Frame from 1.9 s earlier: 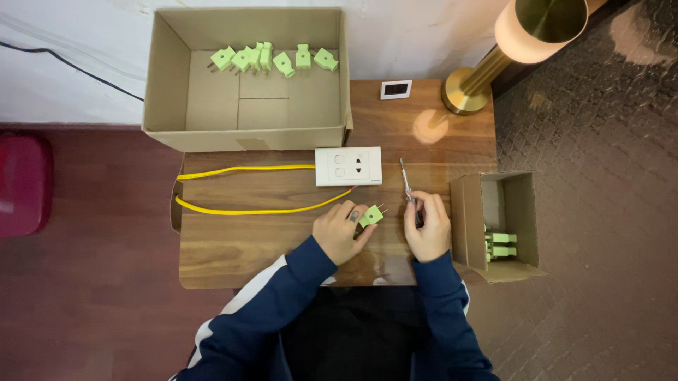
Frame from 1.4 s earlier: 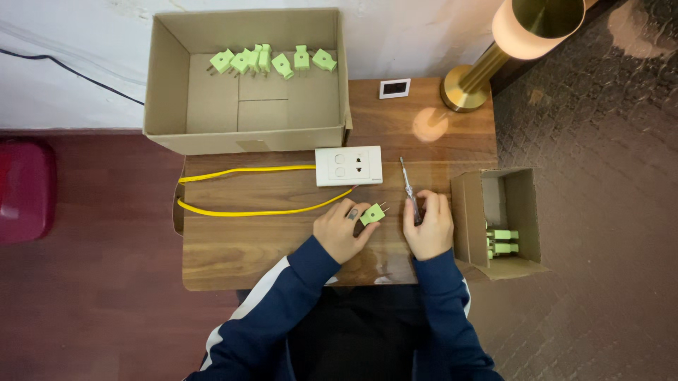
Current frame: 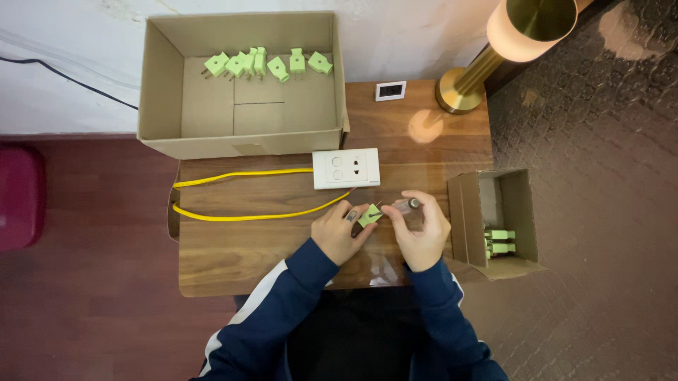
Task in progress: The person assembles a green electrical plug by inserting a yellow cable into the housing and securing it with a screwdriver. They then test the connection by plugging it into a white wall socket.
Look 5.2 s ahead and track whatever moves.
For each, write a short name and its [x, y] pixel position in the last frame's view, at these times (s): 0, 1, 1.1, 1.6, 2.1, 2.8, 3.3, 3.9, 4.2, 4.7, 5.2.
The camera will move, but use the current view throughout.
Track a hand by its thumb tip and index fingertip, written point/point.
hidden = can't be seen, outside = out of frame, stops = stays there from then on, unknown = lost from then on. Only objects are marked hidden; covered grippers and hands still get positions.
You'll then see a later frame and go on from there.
clear-handled screwdriver: [396, 208] [386, 205] [385, 204] [382, 210] [384, 206] [377, 211] [381, 204] stops
right hand: [383, 203]/[402, 198] [370, 203]/[383, 200] [369, 204]/[381, 200] [375, 212]/[370, 209] [378, 210]/[377, 201] [371, 214]/[376, 204] [376, 214]/[374, 190] [381, 211]/[373, 187] [374, 212]/[377, 202] [373, 216]/[374, 190] [383, 206]/[369, 195]

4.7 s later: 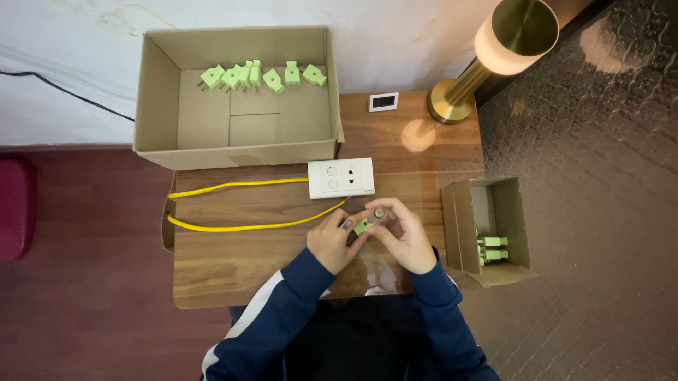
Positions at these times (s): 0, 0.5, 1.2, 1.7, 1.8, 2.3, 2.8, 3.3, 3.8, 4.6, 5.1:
right hand: [368, 226]/[368, 201] [378, 217]/[364, 206] [379, 218]/[366, 209] [367, 226]/[369, 213] [372, 221]/[366, 214] [366, 228]/[371, 211] [378, 217]/[361, 205] [366, 229]/[371, 218] [369, 229]/[365, 204] [365, 233]/[368, 203] [369, 225]/[367, 218]

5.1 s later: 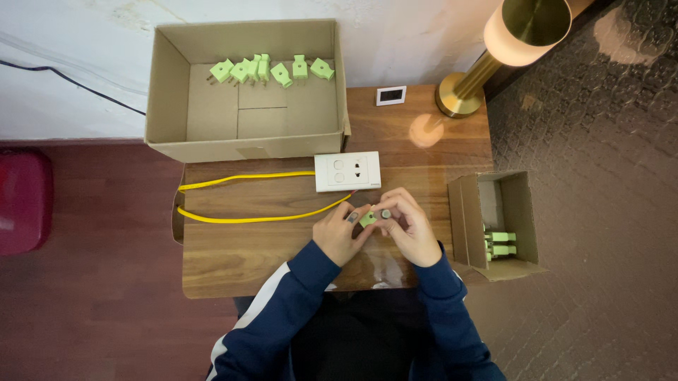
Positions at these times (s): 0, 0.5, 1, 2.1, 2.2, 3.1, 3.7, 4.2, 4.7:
clear-handled screwdriver: [380, 215] [383, 208] [380, 214] [383, 208] [383, 208] [414, 188] stops
right hand: [376, 217]/[373, 209] [375, 220]/[375, 190] [377, 215]/[374, 210] [379, 212]/[376, 198] [379, 211]/[376, 199] [415, 194]/[421, 200] [413, 203]/[413, 200] [402, 213]/[389, 202] [385, 223]/[382, 208]

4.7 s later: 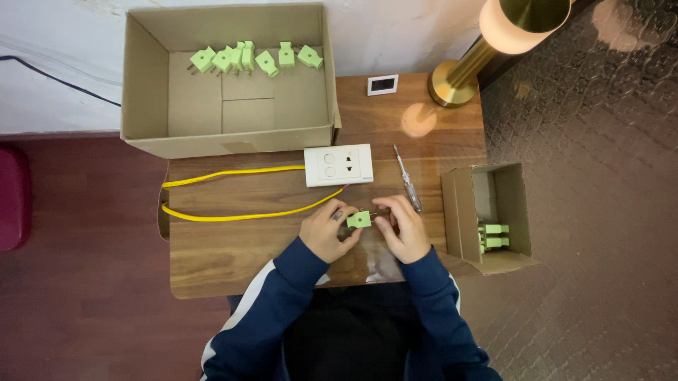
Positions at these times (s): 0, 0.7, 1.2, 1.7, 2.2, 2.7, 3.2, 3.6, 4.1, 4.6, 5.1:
green plug cover: hidden hidden [363, 217] [371, 198] [368, 204] [367, 204] [368, 203] [367, 204] [374, 198] stops
right hand: [377, 217]/[374, 202] [365, 227]/[366, 209] [369, 224]/[370, 207] [378, 205]/[381, 190] [379, 207]/[377, 205] [378, 208]/[376, 207] [381, 207]/[372, 199] [380, 207]/[372, 203] [383, 204]/[378, 199] [384, 204]/[379, 200] [379, 215]/[377, 214]

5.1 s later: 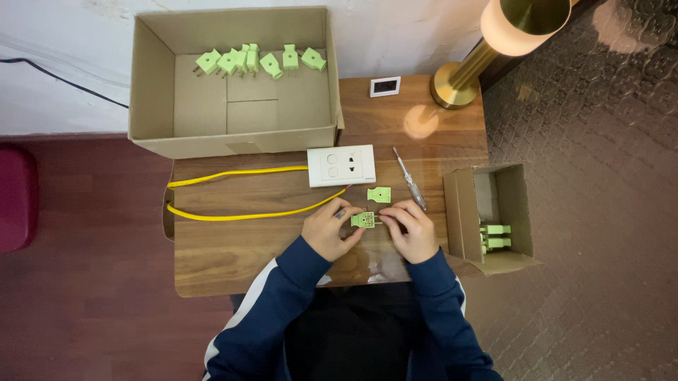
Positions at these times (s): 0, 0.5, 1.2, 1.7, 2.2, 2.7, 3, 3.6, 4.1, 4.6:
left hand: [362, 230]/[360, 214] [362, 229]/[361, 214] [361, 229]/[361, 214] [362, 230]/[361, 215] [362, 230]/[361, 214] [361, 230]/[361, 215] [362, 230]/[361, 215] [361, 229]/[361, 213] [330, 203]/[338, 195] [345, 216]/[343, 217]
right hand: [381, 215]/[379, 214] [380, 216]/[379, 216] [388, 210]/[386, 208] [377, 223]/[378, 221] [378, 226]/[378, 223] [385, 215]/[383, 214] [384, 215]/[382, 213] [371, 225]/[372, 214] stops

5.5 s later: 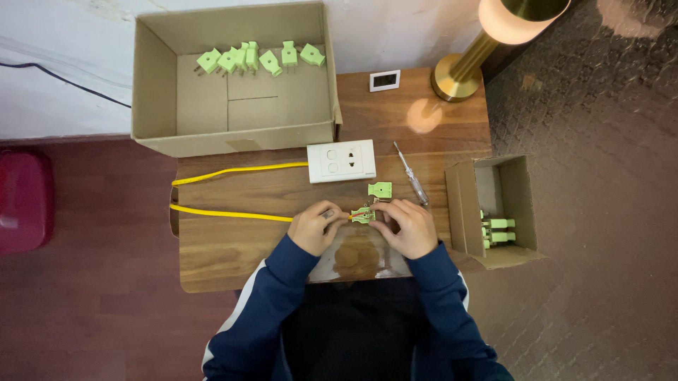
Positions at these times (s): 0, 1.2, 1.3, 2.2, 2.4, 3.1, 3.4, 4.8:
metal plug prong: hidden hidden hidden [378, 206] [380, 206] [374, 217] stops
right hand: [371, 222]/[373, 209] [371, 223]/[372, 210] [371, 222]/[371, 209] [385, 210]/[383, 208] [387, 210]/[385, 208] [378, 216]/[375, 218] [381, 216]/[375, 220] [386, 205]/[387, 203]

